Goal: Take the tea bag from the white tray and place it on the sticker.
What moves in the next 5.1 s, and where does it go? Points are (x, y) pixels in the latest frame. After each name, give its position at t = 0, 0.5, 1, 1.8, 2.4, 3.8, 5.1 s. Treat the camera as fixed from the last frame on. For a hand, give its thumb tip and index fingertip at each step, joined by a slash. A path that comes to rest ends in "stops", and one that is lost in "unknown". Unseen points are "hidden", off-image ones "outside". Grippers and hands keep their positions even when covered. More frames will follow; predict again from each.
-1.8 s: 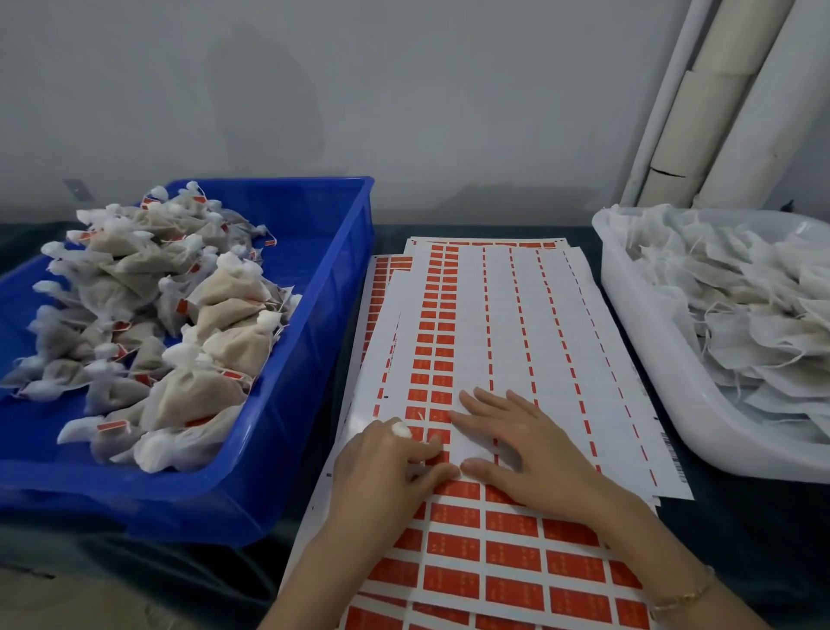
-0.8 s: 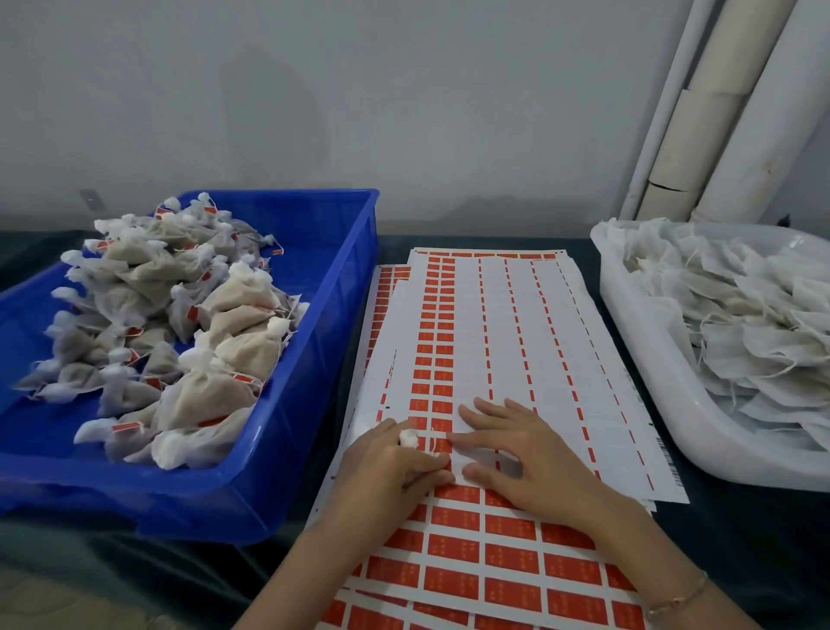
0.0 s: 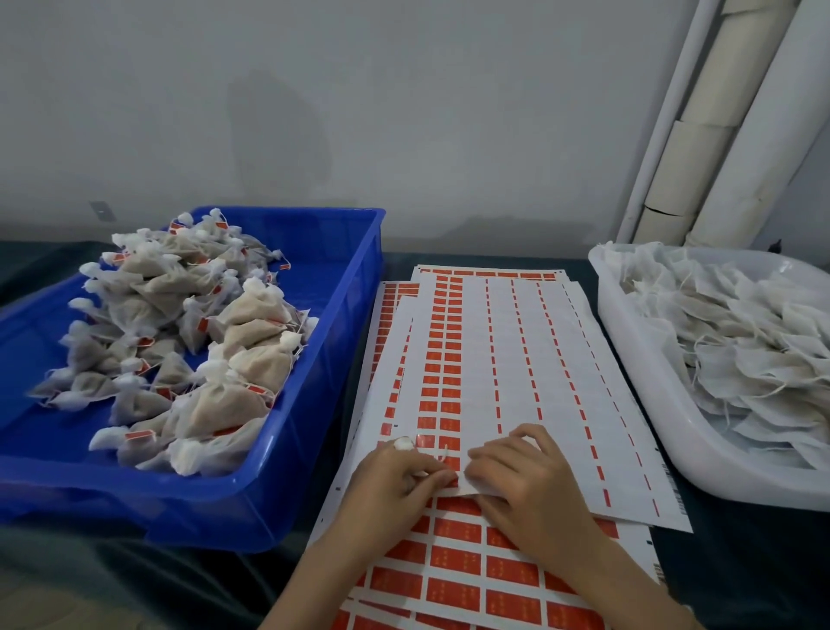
white drawstring tea bag: (403, 447) (400, 457) (408, 453) (399, 457) (410, 450) (403, 429) (448, 445)
small red sticker: (447, 479) (450, 479) (454, 485) (449, 482) (455, 482) (450, 424) (488, 434)
left hand: (454, 473)/(458, 465) (461, 486)/(460, 466) (463, 484)/(463, 468) (445, 473)/(449, 467) (464, 483)/(461, 465) (452, 412)/(448, 404) (482, 384)/(464, 337)
right hand: (461, 490)/(461, 468) (464, 485)/(469, 478) (461, 478)/(467, 478) (461, 486)/(464, 483) (463, 486)/(462, 479) (453, 487)/(454, 466) (487, 432)/(479, 470)

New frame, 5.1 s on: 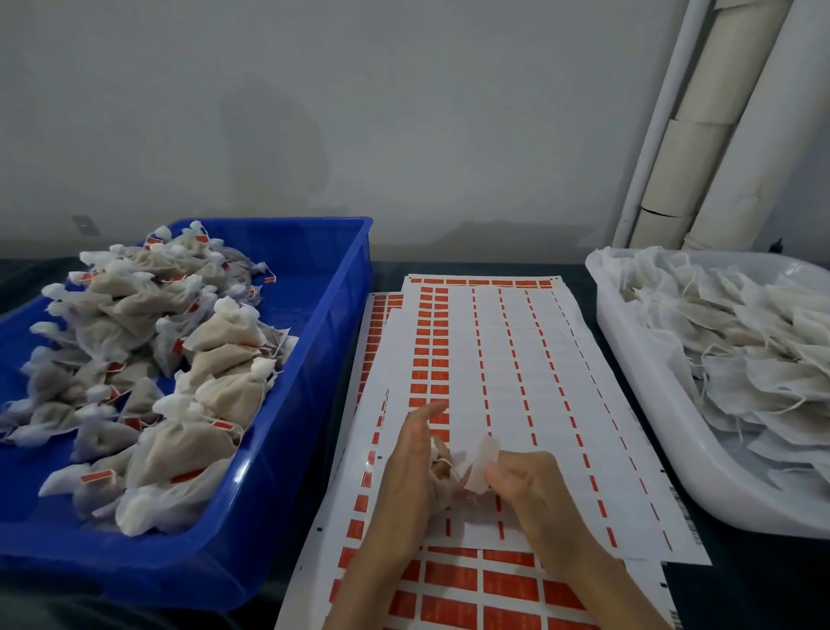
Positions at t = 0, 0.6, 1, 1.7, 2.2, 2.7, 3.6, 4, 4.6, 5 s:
white drawstring tea bag: (440, 475) (443, 475) (447, 480) (440, 475) (432, 473) (427, 468) (421, 466) (430, 471) (415, 465) (414, 464)
small red sticker: (482, 464) (524, 419) (499, 448) (490, 439) (486, 445) (486, 453) (476, 444) (482, 454) (467, 458) (465, 459)
left hand: (476, 407)/(455, 356) (479, 460)/(480, 465) (495, 469)/(495, 470) (486, 463)/(482, 461) (481, 458)/(475, 455) (470, 451)/(464, 449) (462, 446)/(460, 444) (469, 451)/(470, 453) (452, 437)/(454, 449) (452, 437)/(454, 447)
right hand: (481, 464)/(473, 504) (510, 421)/(499, 432) (492, 443)/(496, 427) (494, 437)/(499, 420) (480, 452)/(482, 436) (487, 459)/(478, 442) (474, 458)/(478, 429) (483, 448)/(481, 444) (469, 467)/(465, 449) (464, 470)/(458, 452)

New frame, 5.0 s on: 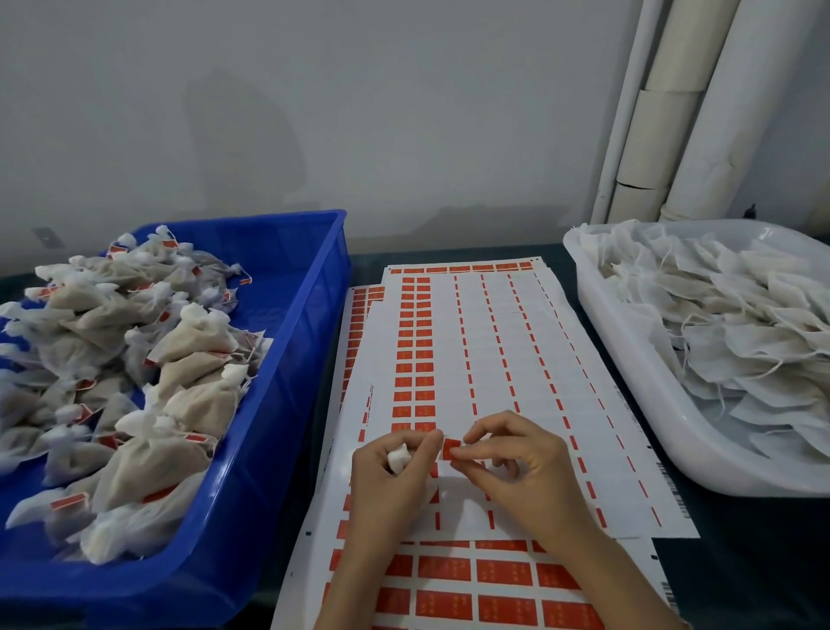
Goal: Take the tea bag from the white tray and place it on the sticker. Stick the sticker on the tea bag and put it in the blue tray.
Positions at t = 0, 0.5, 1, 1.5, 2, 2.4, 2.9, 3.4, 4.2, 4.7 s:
white drawstring tea bag: (399, 460) (409, 463) (418, 464) (428, 467) (359, 456) (230, 261) (263, 328) (251, 346) stops
white drawstring tea bag: hidden hidden hidden hidden hidden hidden hidden hidden (665, 293) (493, 345)
small red sticker: (451, 449) (462, 453) (466, 454) (480, 439) hidden hidden hidden hidden hidden hidden
left hand: (437, 428)/(440, 438) (449, 435)/(452, 437) (460, 447)/(458, 445) (439, 446)/(429, 415) (386, 448)/(395, 420) (249, 238)/(244, 246) (247, 299)/(241, 275) (545, 272)/(551, 260) (658, 259)/(653, 264) (502, 294)/(501, 292)
right hand: (451, 461)/(444, 443) (462, 435)/(464, 423) (464, 441)/(466, 445) (483, 426)/(476, 418) (366, 449)/(344, 431) (250, 256)/(245, 255) (265, 301)/(271, 294) (587, 281)/(577, 276) (667, 275)/(662, 274) (531, 307)/(528, 291)

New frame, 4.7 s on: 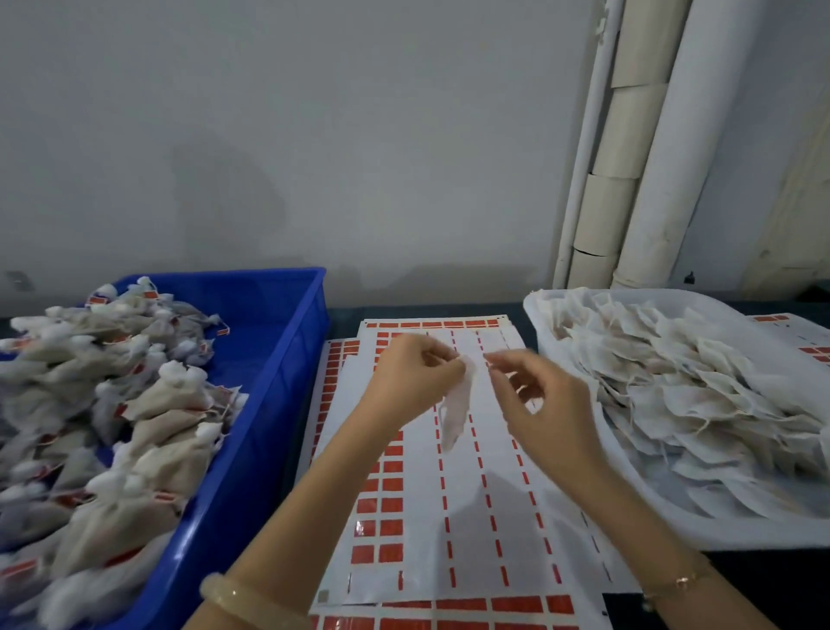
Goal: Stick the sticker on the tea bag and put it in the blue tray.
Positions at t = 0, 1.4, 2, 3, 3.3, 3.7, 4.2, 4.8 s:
white drawstring tea bag: (455, 405) (433, 484) (437, 492) (464, 474) (425, 451) (420, 436) (431, 452) (440, 465)
left hand: (463, 358)/(463, 356) (436, 441)/(427, 433) (450, 442)/(447, 444) (472, 451)/(488, 471) (438, 432)/(445, 433) (429, 443)/(435, 430) (433, 439)/(447, 440) (435, 444)/(438, 452)
right hand: (487, 372)/(485, 357) (465, 443)/(463, 438) (469, 441)/(467, 437) (535, 408)/(521, 403) (510, 430)/(497, 438) (453, 455)/(451, 457) (466, 443)/(459, 426) (456, 452)/(465, 441)

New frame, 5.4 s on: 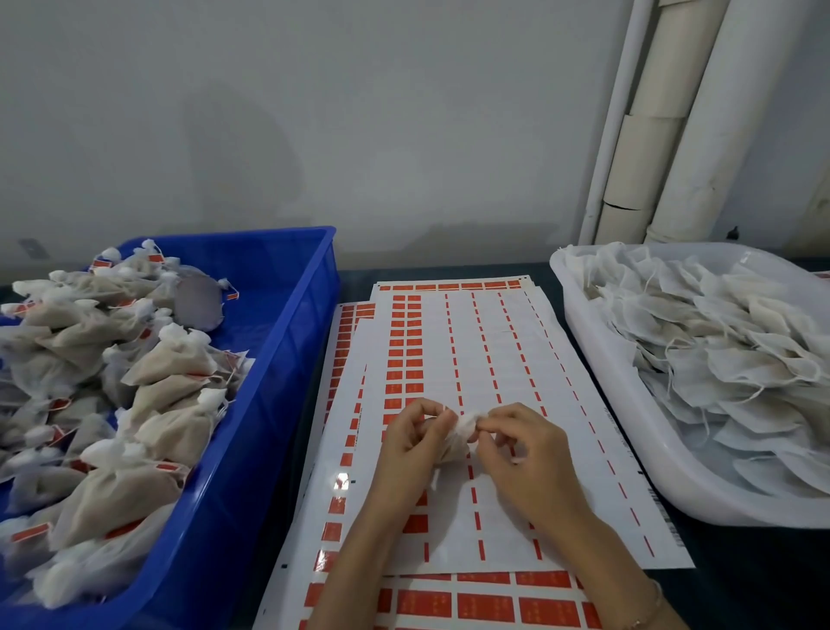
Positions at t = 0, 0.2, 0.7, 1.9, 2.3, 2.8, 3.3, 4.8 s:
white drawstring tea bag: (458, 439) (457, 439) (465, 441) (465, 453) (460, 452) (460, 440) (451, 445) (351, 509)
left hand: (452, 413)/(456, 420) (453, 417)/(455, 418) (457, 416)/(466, 417) (463, 430)/(455, 416) (456, 431)/(444, 413) (481, 432)/(477, 404) (456, 417)/(471, 415) (410, 541)/(400, 474)
right hand: (472, 432)/(467, 420) (470, 436)/(460, 423) (479, 428)/(472, 410) (471, 437)/(464, 421) (468, 446)/(459, 432) (464, 444)/(462, 432) (488, 420)/(492, 419) (415, 563)/(404, 478)

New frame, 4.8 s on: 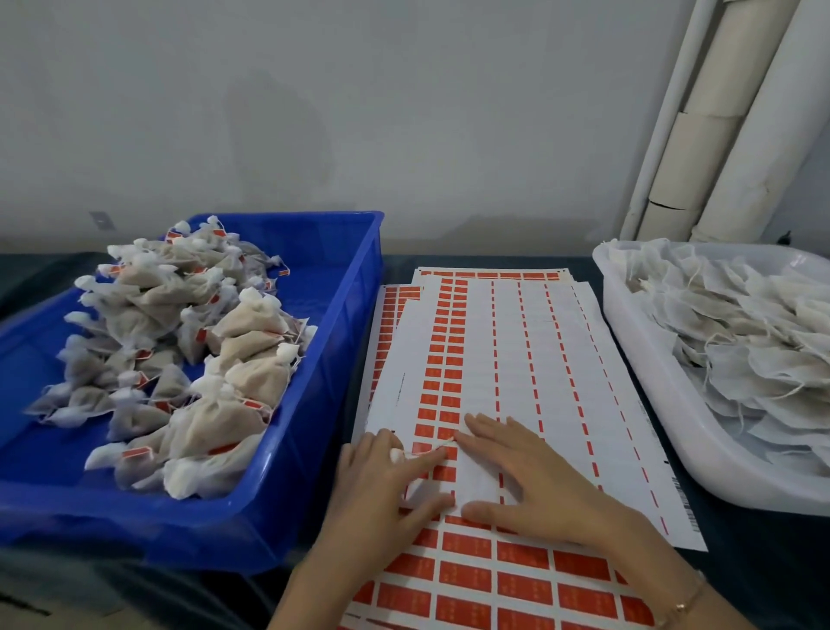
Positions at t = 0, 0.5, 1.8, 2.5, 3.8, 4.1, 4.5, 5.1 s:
white drawstring tea bag: (399, 461) (405, 459) (406, 448) (387, 444) (440, 428) (435, 425) (447, 435) (444, 435)
small red sticker: hidden (424, 488) (426, 482) (422, 432) (456, 423) (515, 428) (517, 407) (493, 422)
left hand: (452, 492)/(443, 436) (455, 481)/(448, 442) (460, 476)/(455, 458) (422, 423)/(420, 424) (442, 390)/(451, 362) (470, 411)/(463, 403) (485, 424)/(485, 425) (485, 425)/(483, 424)
right hand: (456, 511)/(449, 439) (460, 499)/(451, 441) (461, 502)/(451, 442) (461, 506)/(452, 443) (469, 445)/(453, 439) (506, 412)/(478, 430) (512, 390)/(502, 393) (484, 419)/(487, 425)

